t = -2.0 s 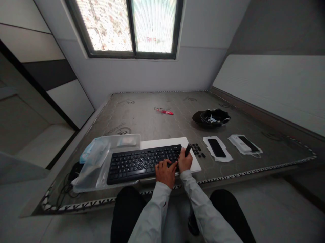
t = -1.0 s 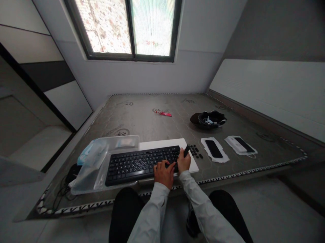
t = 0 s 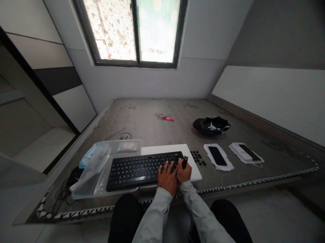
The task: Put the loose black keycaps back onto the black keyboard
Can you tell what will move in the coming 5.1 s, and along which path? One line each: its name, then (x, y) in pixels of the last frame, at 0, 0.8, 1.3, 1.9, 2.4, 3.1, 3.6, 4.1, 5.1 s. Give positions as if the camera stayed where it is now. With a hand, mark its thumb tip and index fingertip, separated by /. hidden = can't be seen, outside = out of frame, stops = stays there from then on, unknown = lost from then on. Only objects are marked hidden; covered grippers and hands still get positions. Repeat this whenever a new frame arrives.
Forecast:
black-handled knife: (184, 163) (191, 158) (188, 154) (182, 161) (194, 159) (191, 175) (189, 176) (191, 180) (194, 192)
black keycap: hidden hidden hidden hidden hidden (179, 173) (179, 173) (181, 175) (184, 180)
left hand: (178, 175)/(179, 167) (179, 175)/(180, 167) (178, 174)/(180, 167) (178, 175)/(179, 167) (179, 175)/(181, 169) (179, 174)/(179, 171) (180, 175)/(179, 173) (180, 178)/(179, 177) (181, 181)/(181, 181)
right hand: (179, 159)/(178, 163) (188, 152)/(187, 159) (184, 152)/(182, 157) (178, 158)/(177, 159) (188, 155)/(188, 160) (186, 176)/(184, 170) (184, 177)/(183, 173) (187, 178)/(183, 175) (191, 184)/(187, 181)

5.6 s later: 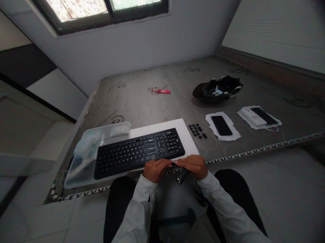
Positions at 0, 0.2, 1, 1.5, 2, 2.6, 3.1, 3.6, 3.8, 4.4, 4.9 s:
black-handled knife: (183, 175) (182, 176) (182, 175) (184, 174) (185, 178) (184, 180) (186, 176) (181, 190) (183, 188) (196, 180) (188, 183)
black keycap: (174, 164) (174, 164) (173, 164) (174, 165) (173, 168) (172, 171) (173, 170) (168, 186) (169, 185) (180, 178) (171, 178)
left hand: (171, 166)/(172, 162) (171, 166)/(173, 163) (170, 165)/(173, 160) (171, 167)/(173, 162) (170, 170)/(170, 167) (169, 171)/(170, 169) (169, 170)/(170, 168) (163, 190)/(165, 185) (164, 190)/(165, 185) (180, 186)/(177, 179) (170, 185)/(170, 177)
right hand: (180, 166)/(176, 164) (180, 166)/(176, 164) (180, 166)/(176, 164) (183, 167)/(177, 165) (183, 170)/(176, 169) (183, 172)/(176, 171) (182, 171)/(176, 170) (177, 186)/(172, 185) (177, 185)/(173, 183) (187, 181)/(186, 174) (179, 186)/(177, 176)

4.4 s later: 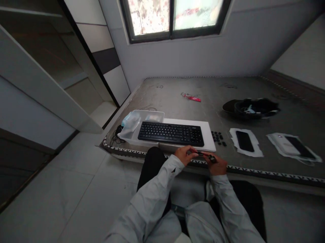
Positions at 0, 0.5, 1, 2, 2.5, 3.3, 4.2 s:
black-handled knife: (210, 158) (205, 154) (207, 148) (202, 147) (201, 147) (203, 144) (206, 144)
black keycap: (199, 153) (194, 148) (198, 144) (194, 141) (194, 142) (195, 143) (195, 145)
left hand: (198, 155)/(197, 152) (192, 151)/(193, 147) (199, 145)/(198, 141) (191, 142)/(192, 139) (192, 142)/(194, 140) (196, 145)/(198, 142) (196, 147)/(195, 145)
right hand: (204, 156)/(203, 154) (199, 153)/(197, 149) (201, 147)/(200, 145) (201, 146)/(196, 142) (200, 147)/(197, 144) (199, 144)/(198, 143) (201, 144)/(200, 144)

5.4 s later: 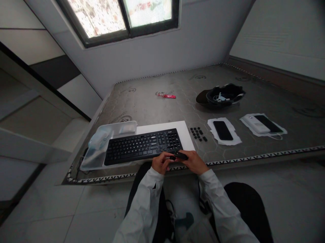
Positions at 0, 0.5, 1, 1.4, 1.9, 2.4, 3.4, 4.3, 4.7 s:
black-handled knife: (181, 156) (180, 157) (180, 160) (180, 159) (183, 147) (183, 150) (206, 151) stops
black keycap: (173, 157) (169, 155) (170, 156) (170, 154) (169, 146) (173, 148) (176, 155) (178, 156) (178, 156)
left hand: (172, 159)/(173, 156) (170, 156)/(168, 154) (170, 157)/(169, 154) (170, 156)/(169, 153) (170, 148)/(167, 144) (173, 150)/(172, 144) (178, 157)/(174, 153) stops
right hand: (177, 160)/(178, 161) (177, 158)/(174, 156) (180, 159)/(173, 157) (179, 158)/(174, 156) (178, 148)/(177, 147) (178, 152)/(177, 150) (204, 149)/(200, 156) (204, 152)/(200, 158) (204, 153)/(200, 159)

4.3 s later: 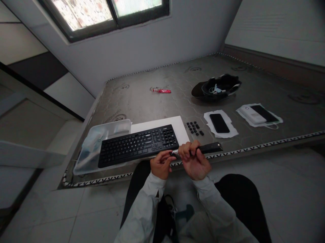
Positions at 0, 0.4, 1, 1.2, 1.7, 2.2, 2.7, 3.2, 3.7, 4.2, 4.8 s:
black-handled knife: (201, 149) (201, 150) (200, 155) (200, 157) (194, 138) (177, 147) (176, 152) (176, 152) (177, 152) stops
black keycap: (173, 155) (173, 155) (173, 154) (173, 154) (167, 146) (162, 145) (165, 147) (165, 149) stops
left hand: (174, 156)/(171, 152) (175, 156)/(171, 152) (174, 155)/(171, 152) (175, 156)/(171, 152) (170, 148)/(167, 146) (163, 147)/(160, 144) (166, 150)/(163, 145) (167, 151)/(164, 145) stops
right hand: (199, 149)/(195, 156) (199, 151)/(194, 157) (195, 155)/(192, 161) (194, 156)/(191, 162) (190, 136)/(190, 143) (171, 146)/(168, 145) (172, 151)/(168, 148) (175, 151)/(168, 149) (175, 151)/(170, 151) (173, 152)/(169, 150) (171, 152)/(168, 149)

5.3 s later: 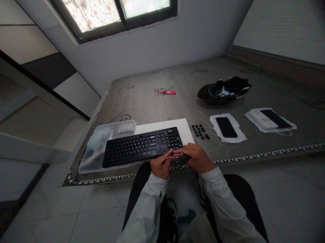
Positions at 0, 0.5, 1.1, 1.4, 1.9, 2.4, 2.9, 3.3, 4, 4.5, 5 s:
black-handled knife: (182, 159) (180, 160) (176, 162) (180, 157) (181, 144) (172, 146) (174, 144) (175, 144) (179, 156) (177, 156) (176, 157)
black keycap: (172, 153) (171, 153) (169, 153) (167, 150) (161, 148) (161, 148) (163, 148) (163, 149) (171, 150) stops
left hand: (171, 157)/(171, 150) (171, 156)/(170, 150) (171, 155)/(168, 150) (168, 153)/(164, 147) (162, 150)/(158, 147) (162, 151)/(159, 147) (163, 151)/(160, 148) (163, 152)/(160, 148) (167, 156)/(168, 149) (167, 156)/(168, 149) (170, 160)/(170, 150)
right hand: (177, 156)/(174, 153) (176, 155)/(173, 152) (175, 155)/(173, 153) (179, 151)/(176, 150) (178, 147)/(177, 147) (171, 148)/(170, 147) (173, 147)/(171, 146) (173, 146)/(172, 145) (181, 154)/(174, 147) (182, 155)/(173, 148) (178, 154)/(173, 148)

